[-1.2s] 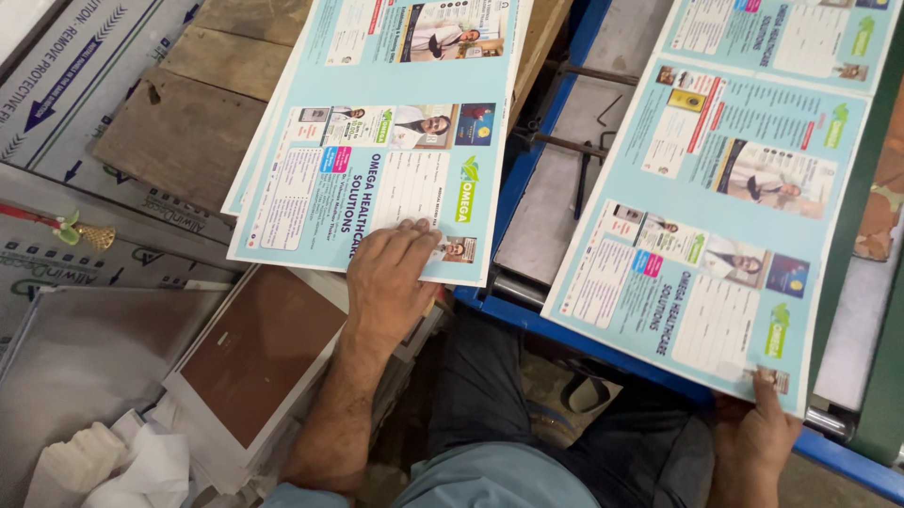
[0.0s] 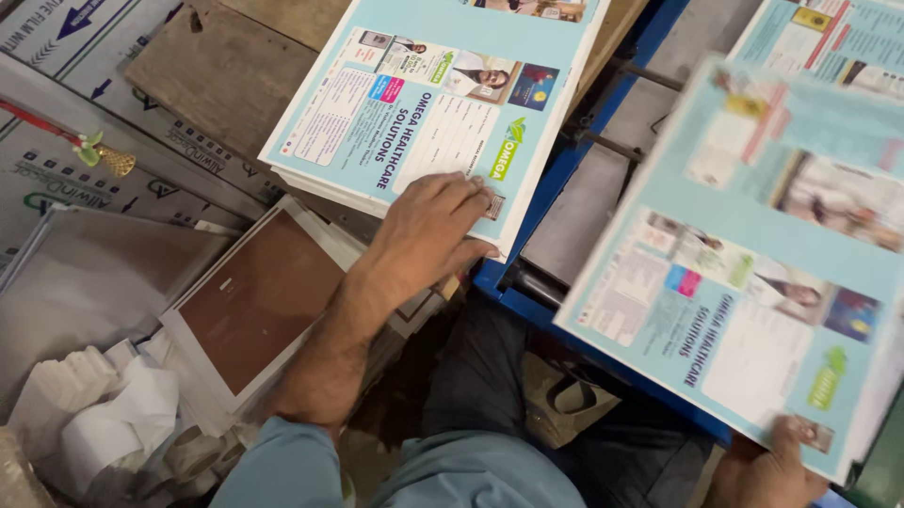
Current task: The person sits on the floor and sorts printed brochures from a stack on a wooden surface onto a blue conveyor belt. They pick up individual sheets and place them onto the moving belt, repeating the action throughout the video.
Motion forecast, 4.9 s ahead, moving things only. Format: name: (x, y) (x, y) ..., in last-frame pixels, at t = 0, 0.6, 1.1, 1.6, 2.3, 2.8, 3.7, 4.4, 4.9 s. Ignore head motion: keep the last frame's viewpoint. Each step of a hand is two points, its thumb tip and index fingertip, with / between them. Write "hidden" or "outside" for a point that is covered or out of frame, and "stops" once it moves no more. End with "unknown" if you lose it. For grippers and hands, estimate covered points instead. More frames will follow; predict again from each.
light blue Omega brochure sheet: (756, 261) (767, 304) (739, 303) (781, 248) outside stops
light blue Omega brochure sheet: (441, 85) (445, 79) (445, 80) (453, 73) (589, 139) (808, 257) (752, 302) (784, 236) (873, 57)
light blue Omega brochure sheet: hidden hidden hidden hidden (405, 59) (455, 62) (456, 61) (458, 66) (448, 51)
left hand: (490, 256)/(489, 198) (467, 251)/(482, 211) (469, 232)/(461, 194) (473, 237)/(462, 195) (582, 373)/(593, 307) (473, 241)/(478, 186) (470, 238)/(478, 196) (462, 251)/(473, 202) (427, 223)/(441, 180)
right hand: (788, 416)/(822, 398) (757, 459)/(782, 442) (726, 456)/(757, 444) (761, 409)/(756, 395) (610, 354)/(601, 319) (774, 398)/(803, 397) (720, 462)/(754, 452) (760, 386)/(753, 374) (703, 395)/(688, 379)

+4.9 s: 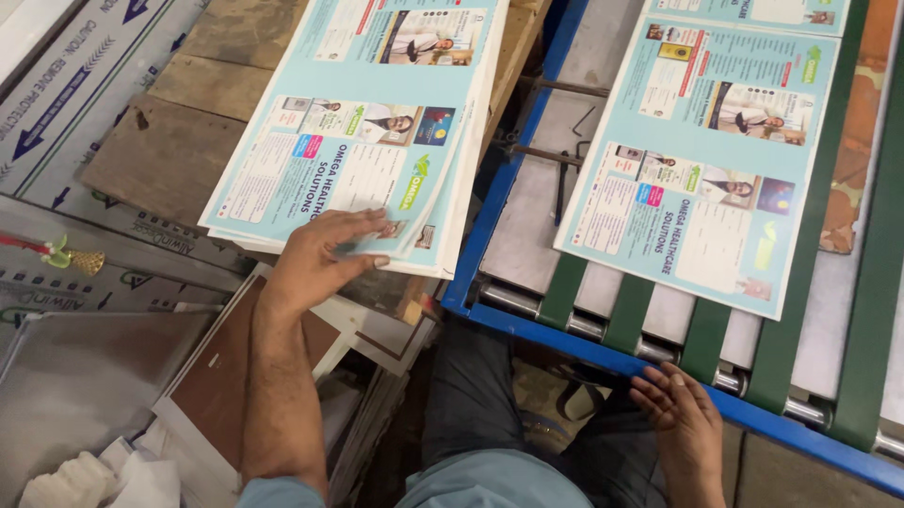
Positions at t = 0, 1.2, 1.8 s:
light blue Omega brochure sheet: (367, 106) (705, 240) (681, 254)
left hand: (380, 263)/(386, 221) (409, 272)/(402, 223) (403, 269)/(410, 235)
right hand: (680, 376)/(665, 364) (758, 369)/(781, 353) (736, 395)/(754, 378)

